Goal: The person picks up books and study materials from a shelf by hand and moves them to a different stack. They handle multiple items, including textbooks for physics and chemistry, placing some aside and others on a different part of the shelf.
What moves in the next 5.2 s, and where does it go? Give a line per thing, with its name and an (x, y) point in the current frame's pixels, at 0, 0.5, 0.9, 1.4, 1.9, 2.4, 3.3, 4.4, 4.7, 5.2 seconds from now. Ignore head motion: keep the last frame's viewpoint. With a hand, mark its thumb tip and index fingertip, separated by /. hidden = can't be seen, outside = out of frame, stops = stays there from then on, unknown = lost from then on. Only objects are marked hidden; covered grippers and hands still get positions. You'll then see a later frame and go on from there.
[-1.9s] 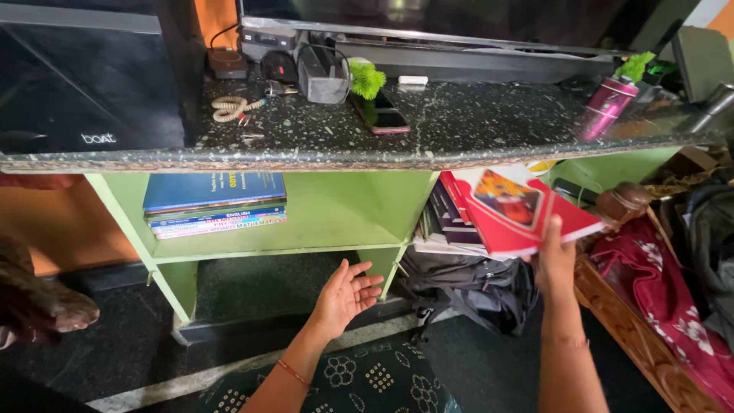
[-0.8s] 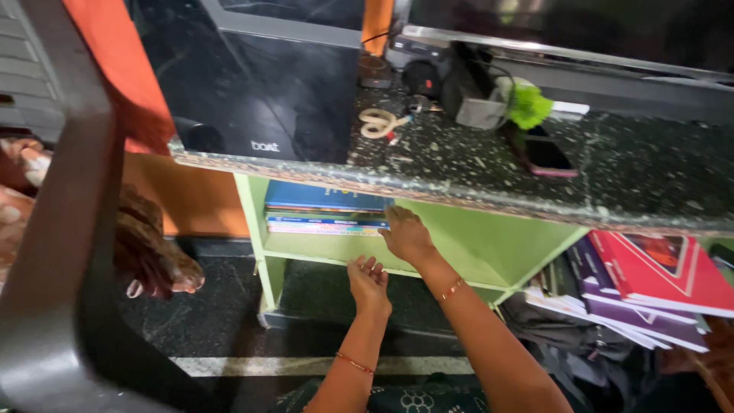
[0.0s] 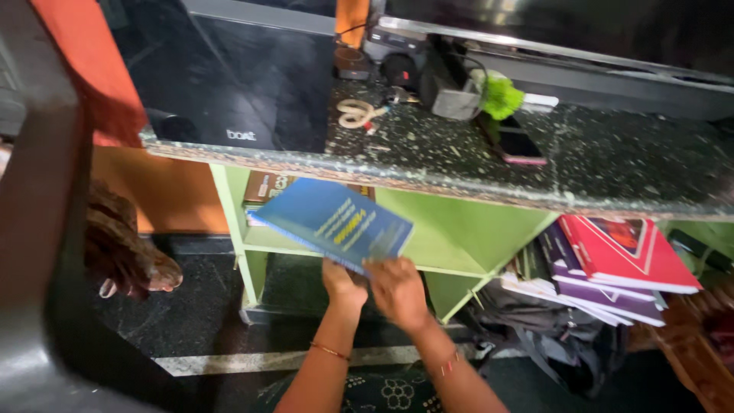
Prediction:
blue Odyssey English workbook: (334, 224) (399, 309) (505, 361) (721, 341) (651, 254) (636, 255) stops
brown Telugu study book: (271, 188) (271, 188) (271, 188) (271, 188) (271, 188) (271, 188) (312, 195) (611, 370) outside (654, 259)
left hand: (331, 245)/(347, 232) (381, 270)/(408, 262) (428, 287)/(458, 284) (430, 285)/(457, 283) (415, 274)/(444, 273) (357, 254)/(380, 255) (314, 250)/(333, 243) (441, 292)/(472, 287) (425, 285)/(455, 283) (408, 272)/(438, 272)
right hand: (376, 278)/(367, 262) (447, 387)/(462, 353) (536, 408)/(549, 379) (706, 382)/(731, 371) (656, 265)/(647, 280) (446, 335)/(457, 342) (367, 226)/(357, 212) outside/(631, 396) outside (675, 279)/(679, 306)

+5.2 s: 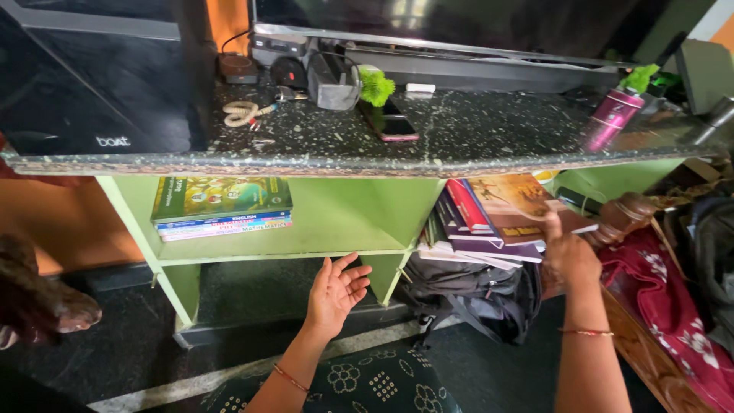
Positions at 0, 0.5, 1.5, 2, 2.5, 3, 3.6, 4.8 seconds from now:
brown Telugu study book: (525, 206) (494, 204) stops
green textbook with tree cover: (222, 196) (222, 196) (219, 210) (248, 276) (349, 290) (584, 268) (547, 224) (533, 220)
left hand: (325, 260)/(356, 256) (282, 257)/(311, 251) (237, 263)/(256, 254) (255, 255)/(276, 243) (338, 277)/(365, 272) (348, 275)/(371, 270) (346, 271)/(369, 271) (334, 268)/(359, 270)
right hand: (549, 221)/(560, 243) (399, 264)/(389, 287) (281, 227)/(274, 216) (287, 338)/(276, 319) (407, 334)/(411, 311) (607, 327)/(641, 306) (587, 252)/(597, 243) (593, 287)/(555, 275)

